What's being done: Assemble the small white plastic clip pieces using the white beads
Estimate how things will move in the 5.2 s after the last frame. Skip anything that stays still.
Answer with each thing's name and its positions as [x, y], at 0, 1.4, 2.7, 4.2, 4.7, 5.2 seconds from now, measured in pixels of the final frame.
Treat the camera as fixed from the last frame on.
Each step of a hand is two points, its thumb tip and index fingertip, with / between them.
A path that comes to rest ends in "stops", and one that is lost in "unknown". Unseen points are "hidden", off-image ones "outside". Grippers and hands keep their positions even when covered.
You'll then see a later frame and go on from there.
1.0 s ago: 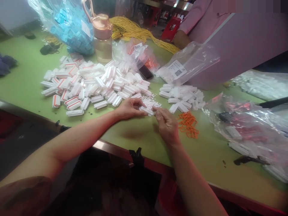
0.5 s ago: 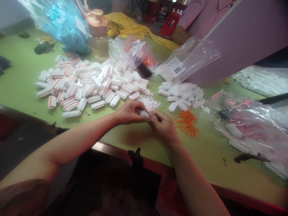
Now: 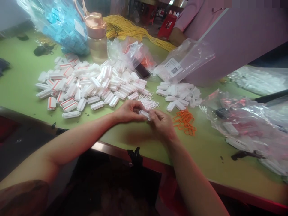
small white plastic clip piece: [145, 114] [143, 106] [141, 107] [143, 108] [142, 112] [142, 109]
left hand: [147, 120]/[145, 114] [143, 111]/[142, 106] [144, 110]/[140, 106] [144, 112]/[141, 106] [144, 117]/[142, 111] [144, 113]/[141, 108]
right hand: [149, 111]/[144, 114] [157, 111]/[158, 113] [145, 110]/[142, 107] [153, 108]/[154, 109] [146, 111]/[145, 112] [148, 111]/[143, 106]

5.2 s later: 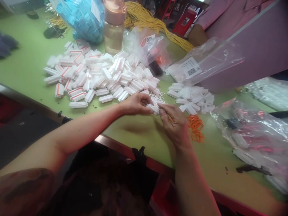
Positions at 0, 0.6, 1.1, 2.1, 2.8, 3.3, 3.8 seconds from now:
small white plastic clip piece: [153, 108] [152, 101] [153, 104] [153, 107] [152, 106] [152, 101] [152, 100]
left hand: [155, 113]/[151, 107] [155, 106]/[149, 100] [154, 109]/[150, 102] [154, 115]/[154, 104] [153, 112]/[153, 103] [154, 104]/[151, 99] [154, 104]/[151, 100]
right hand: [160, 111]/[154, 105] [164, 108]/[160, 108] [165, 107]/[163, 109] [155, 108]/[152, 108] [153, 110]/[151, 106] [161, 110]/[159, 112] [159, 110]/[159, 112]

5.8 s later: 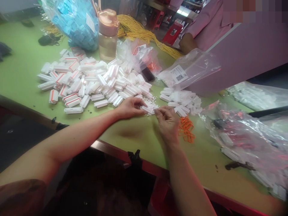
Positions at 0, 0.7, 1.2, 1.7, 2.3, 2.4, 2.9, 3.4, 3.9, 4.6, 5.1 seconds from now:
small white plastic clip piece: [147, 109] [146, 112] [145, 105] [147, 110] [145, 108] [145, 107] [145, 107] [144, 102] [147, 109] [145, 110] [145, 105]
left hand: [147, 113]/[146, 109] [147, 115]/[146, 111] [148, 109]/[145, 105] [148, 113]/[146, 109] [147, 112]/[145, 108] [146, 111]/[145, 106] [148, 111]/[145, 105] [147, 105]/[143, 101] [148, 113]/[146, 108] [147, 113]/[146, 109] [147, 108]/[144, 104]
right hand: [156, 110]/[154, 111] [150, 113]/[149, 113] [149, 115]/[148, 117] [155, 111]/[154, 113] [150, 112]/[148, 111] [150, 112]/[147, 110] [150, 113]/[147, 108] [146, 114]/[145, 116] [156, 109]/[153, 111] [150, 113]/[148, 110] [158, 112]/[157, 114]

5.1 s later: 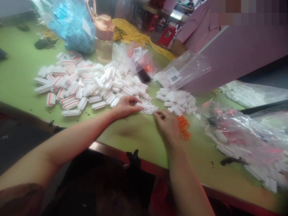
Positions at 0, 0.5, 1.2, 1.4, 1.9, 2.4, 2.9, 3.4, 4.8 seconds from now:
small white plastic clip piece: [141, 106] [142, 107] [142, 105] [141, 105] [143, 111] [143, 110] [141, 106] [142, 107] [143, 109]
left hand: [144, 109]/[141, 104] [143, 111]/[141, 106] [145, 108]/[141, 104] [144, 109]/[141, 105] [145, 117]/[144, 112] [146, 114]/[144, 110] [144, 110]/[141, 106] [144, 111]/[141, 107] [144, 114]/[139, 108]
right hand: [155, 112]/[154, 114] [154, 112]/[153, 114] [142, 120]/[142, 121] [141, 118]/[142, 122] [150, 112]/[150, 115] [148, 113]/[146, 113] [159, 110]/[157, 111] [153, 112]/[153, 114] [156, 110]/[152, 109]

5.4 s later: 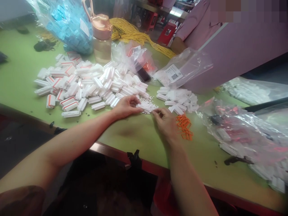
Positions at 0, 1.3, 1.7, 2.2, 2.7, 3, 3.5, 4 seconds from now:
left hand: [144, 111]/[138, 105] [145, 118]/[140, 112] [143, 116]/[139, 111] [143, 116]/[139, 111] [144, 107]/[137, 102] [144, 108]/[137, 103] [145, 116]/[141, 111] [146, 117]/[142, 112]
right hand: [153, 111]/[153, 113] [147, 113]/[142, 114] [143, 115]/[140, 112] [142, 115]/[139, 110] [151, 114]/[151, 115] [152, 112]/[152, 114] [148, 111]/[147, 114] [145, 112]/[144, 113]

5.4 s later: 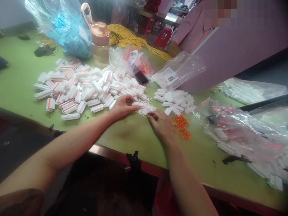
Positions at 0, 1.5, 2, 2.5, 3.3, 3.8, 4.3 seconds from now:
small white plastic clip piece: [138, 105] [141, 109] [141, 106] [140, 107] [138, 103] [143, 110] [142, 111]
left hand: [141, 108]/[134, 103] [144, 113]/[138, 107] [144, 109]/[137, 105] [143, 109]/[136, 105] [141, 106]/[134, 103] [144, 113]/[138, 109] [144, 114]/[138, 110]
right hand: [148, 115]/[147, 115] [147, 111]/[147, 111] [149, 111]/[146, 107] [148, 112]/[145, 108] [147, 117]/[146, 119] [152, 111]/[152, 114] [148, 112]/[147, 113]

